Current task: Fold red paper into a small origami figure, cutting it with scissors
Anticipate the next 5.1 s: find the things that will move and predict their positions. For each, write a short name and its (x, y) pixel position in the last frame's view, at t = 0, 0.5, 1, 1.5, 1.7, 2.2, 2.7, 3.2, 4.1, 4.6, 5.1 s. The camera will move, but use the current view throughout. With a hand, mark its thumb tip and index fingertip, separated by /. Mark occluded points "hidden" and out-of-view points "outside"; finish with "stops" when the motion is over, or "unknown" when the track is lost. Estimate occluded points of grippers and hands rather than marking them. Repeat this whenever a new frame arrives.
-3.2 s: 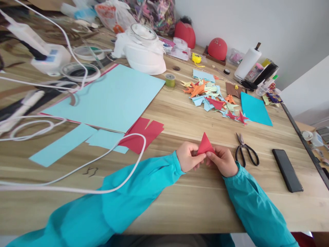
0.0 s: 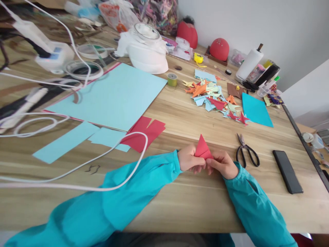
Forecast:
folded red paper: (203, 149) (208, 148) (208, 148) (209, 147) (208, 147) (209, 148) (211, 148) (210, 149) (206, 141) (212, 147) (207, 147)
left hand: (205, 162)/(204, 167) (203, 159)/(201, 165) (202, 158)/(201, 165) (203, 156)/(201, 161) (203, 157)/(200, 160) (202, 157)/(201, 159) (212, 154)/(203, 160) (211, 156)/(203, 164) (211, 150)/(205, 156) (211, 150)/(203, 154) (211, 155)/(204, 157)
right hand: (207, 160)/(207, 168) (212, 156)/(216, 167) (214, 155)/(217, 166) (214, 154)/(216, 166) (213, 155)/(215, 166) (214, 153)/(217, 164) (216, 154)/(209, 158) (205, 163)/(206, 160) (221, 149)/(216, 151) (215, 152)/(212, 155) (207, 157)/(204, 159)

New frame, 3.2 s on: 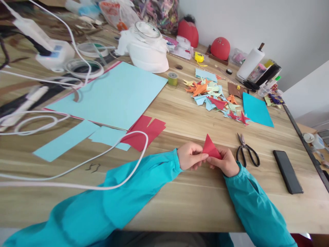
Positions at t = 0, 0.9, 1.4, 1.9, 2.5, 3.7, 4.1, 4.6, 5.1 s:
folded red paper: (210, 149) (207, 141) (212, 146) (208, 147) (212, 144) (206, 144) (209, 145) (208, 150) (208, 145)
left hand: (212, 156)/(204, 164) (211, 150)/(205, 156) (211, 149)/(204, 154) (212, 155)/(205, 157) (205, 138)/(201, 147) (202, 131)/(199, 142) (207, 142)/(204, 146) (200, 132)/(201, 148) (207, 141)/(201, 153)
right hand: (205, 162)/(206, 160) (222, 148)/(216, 151) (216, 152)/(213, 155) (207, 156)/(205, 159) (211, 151)/(212, 159) (219, 142)/(213, 151) (211, 153)/(209, 148) (206, 156)/(207, 167) (219, 143)/(214, 153)

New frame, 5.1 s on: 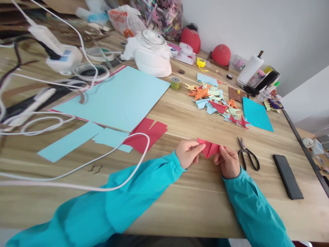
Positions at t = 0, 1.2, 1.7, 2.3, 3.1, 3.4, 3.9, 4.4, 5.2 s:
folded red paper: (209, 149) (211, 156) (211, 155) (211, 152) (212, 160) (209, 157) (203, 158) (205, 158) (210, 157)
left hand: (208, 145)/(202, 157) (215, 163)/(217, 151) (214, 164)/(216, 153) (211, 158)/(213, 145) (216, 160)/(212, 152) (214, 155)/(208, 149) (210, 159)/(208, 160) (210, 160)/(209, 160) (209, 160)/(205, 162)
right hand: (219, 147)/(215, 157) (215, 155)/(213, 155) (213, 155)/(211, 156) (214, 154)/(213, 152) (214, 160)/(213, 154) (215, 160)/(212, 153) (210, 159)/(209, 156) (212, 156)/(211, 156) (215, 154)/(216, 154)

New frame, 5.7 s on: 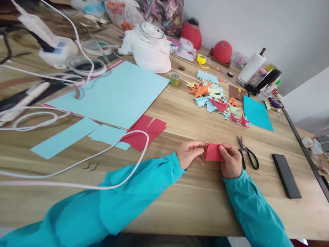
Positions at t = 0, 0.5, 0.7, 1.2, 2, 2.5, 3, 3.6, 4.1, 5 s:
folded red paper: (214, 152) (210, 156) (210, 153) (201, 163) (203, 161) (207, 162) (210, 157) (208, 157) (207, 155) (216, 152)
left hand: (209, 153)/(210, 150) (216, 162)/(209, 161) (215, 159)/(210, 158) (210, 152)/(207, 155) (211, 150)/(207, 153) (213, 154)/(206, 162) (213, 149)/(208, 157) (209, 153)/(211, 153) (210, 155)/(211, 157) (208, 151)/(214, 148)
right hand: (220, 147)/(221, 147) (215, 150)/(217, 150) (215, 149)/(213, 152) (204, 160)/(207, 168) (208, 156)/(210, 167) (212, 154)/(209, 164) (217, 150)/(214, 160) (213, 154)/(210, 154) (212, 156)/(211, 155) (223, 145)/(223, 145)

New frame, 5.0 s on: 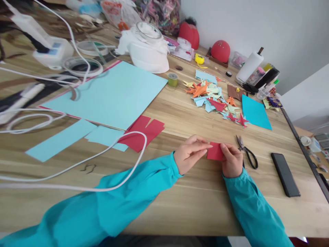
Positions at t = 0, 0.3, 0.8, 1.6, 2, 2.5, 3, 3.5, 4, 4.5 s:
folded red paper: (215, 152) (212, 153) (208, 147) (207, 146) (207, 147) (210, 144) (209, 146) (210, 145) (212, 147) (211, 148)
left hand: (206, 150)/(212, 148) (211, 153)/(215, 155) (207, 153)/(209, 148) (208, 157)/(207, 146) (207, 156)/(209, 147) (207, 152)/(207, 152) (207, 155)/(209, 150) (207, 153)/(207, 155) (209, 156)/(209, 157) (210, 156)/(200, 157)
right hand: (221, 145)/(222, 145) (218, 147)/(218, 146) (215, 149)/(216, 140) (216, 151)/(216, 140) (211, 154)/(210, 152) (210, 154)/(211, 152) (210, 154)/(211, 154) (212, 152)/(213, 152) (215, 150)/(217, 150) (215, 150)/(217, 150)

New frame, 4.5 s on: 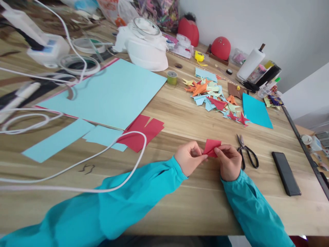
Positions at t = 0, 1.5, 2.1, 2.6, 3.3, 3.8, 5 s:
left hand: (210, 156)/(200, 157) (209, 159)/(199, 155) (214, 159)/(210, 159) (210, 155)/(208, 160) (212, 155)/(208, 160) (213, 155)/(207, 161) (216, 158)/(211, 160)
right hand: (215, 149)/(218, 149) (216, 148)/(219, 148) (212, 151)/(215, 152) (212, 151)/(215, 151) (211, 152)/(215, 147) (210, 150)/(209, 158) (211, 151)/(210, 160)

